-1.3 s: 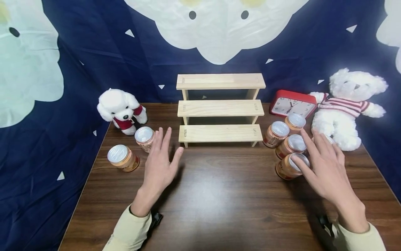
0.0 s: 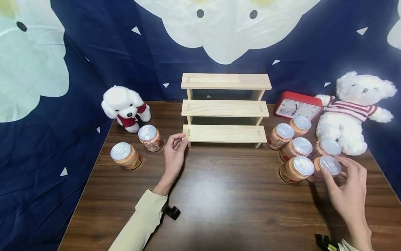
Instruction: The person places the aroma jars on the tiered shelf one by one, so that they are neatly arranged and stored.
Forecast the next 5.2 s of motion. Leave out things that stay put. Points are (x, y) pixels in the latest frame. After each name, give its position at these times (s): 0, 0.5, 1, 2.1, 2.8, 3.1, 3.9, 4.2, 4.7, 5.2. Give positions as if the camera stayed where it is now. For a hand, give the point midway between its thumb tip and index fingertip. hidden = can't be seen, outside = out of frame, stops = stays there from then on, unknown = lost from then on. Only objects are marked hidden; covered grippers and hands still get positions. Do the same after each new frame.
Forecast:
orange aroma jar with silver lid: (324, 169) (324, 169) (325, 169) (343, 159) (303, 142) (283, 139) (255, 122) (242, 113) (228, 101) (217, 88)
right hand: (327, 165) (324, 168) (327, 166) (349, 156) (306, 136) (286, 132) (251, 114) (238, 105) (222, 91) (211, 78)

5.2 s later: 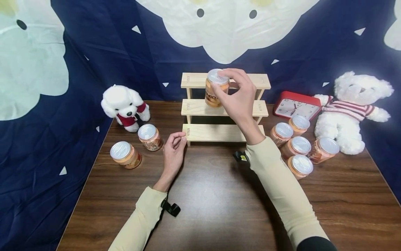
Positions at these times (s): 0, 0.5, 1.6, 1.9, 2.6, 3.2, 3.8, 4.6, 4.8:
orange aroma jar with silver lid: (217, 87) (210, 77) (202, 67) stops
right hand: (211, 77) (203, 67) (198, 57) (196, 55) (195, 55) (206, 60) (217, 78) (229, 95) (235, 100)

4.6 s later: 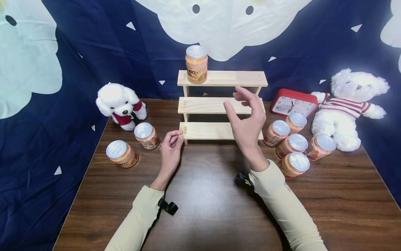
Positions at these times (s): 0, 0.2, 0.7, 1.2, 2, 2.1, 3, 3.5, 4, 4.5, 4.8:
right hand: (226, 93) (231, 98) (251, 109) (270, 119) (290, 132) (293, 133) (301, 153) (296, 159) (295, 162) stops

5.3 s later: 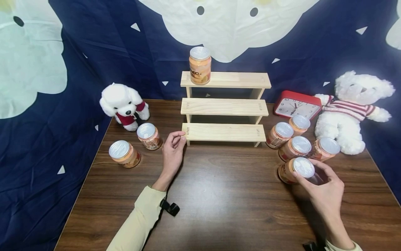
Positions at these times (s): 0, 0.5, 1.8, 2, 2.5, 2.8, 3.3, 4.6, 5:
orange aroma jar with silver lid: (296, 171) (297, 166) (271, 140) (270, 136) (260, 119) (254, 110) (246, 93) (235, 72) (234, 70)
right hand: (297, 168) (298, 162) (270, 134) (268, 127) (255, 110) (250, 99) (240, 80) (229, 59) (227, 57)

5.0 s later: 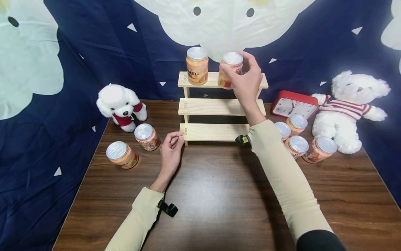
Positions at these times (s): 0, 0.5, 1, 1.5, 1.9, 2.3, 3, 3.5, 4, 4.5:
right hand: (224, 57) (220, 53) (220, 54) (225, 57) (231, 63) (236, 69) (248, 93) (258, 109) (275, 126) (296, 134)

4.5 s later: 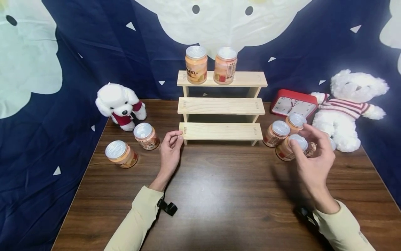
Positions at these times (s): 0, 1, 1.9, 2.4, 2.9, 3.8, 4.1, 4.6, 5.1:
orange aroma jar with silver lid: (315, 149) (315, 149) (315, 149) (318, 147) (318, 147) (324, 148) (331, 147) (337, 145) (333, 139)
right hand: (295, 132) (323, 139) (322, 142) (319, 143) (318, 143) (326, 142) (331, 140) (339, 140) (337, 131)

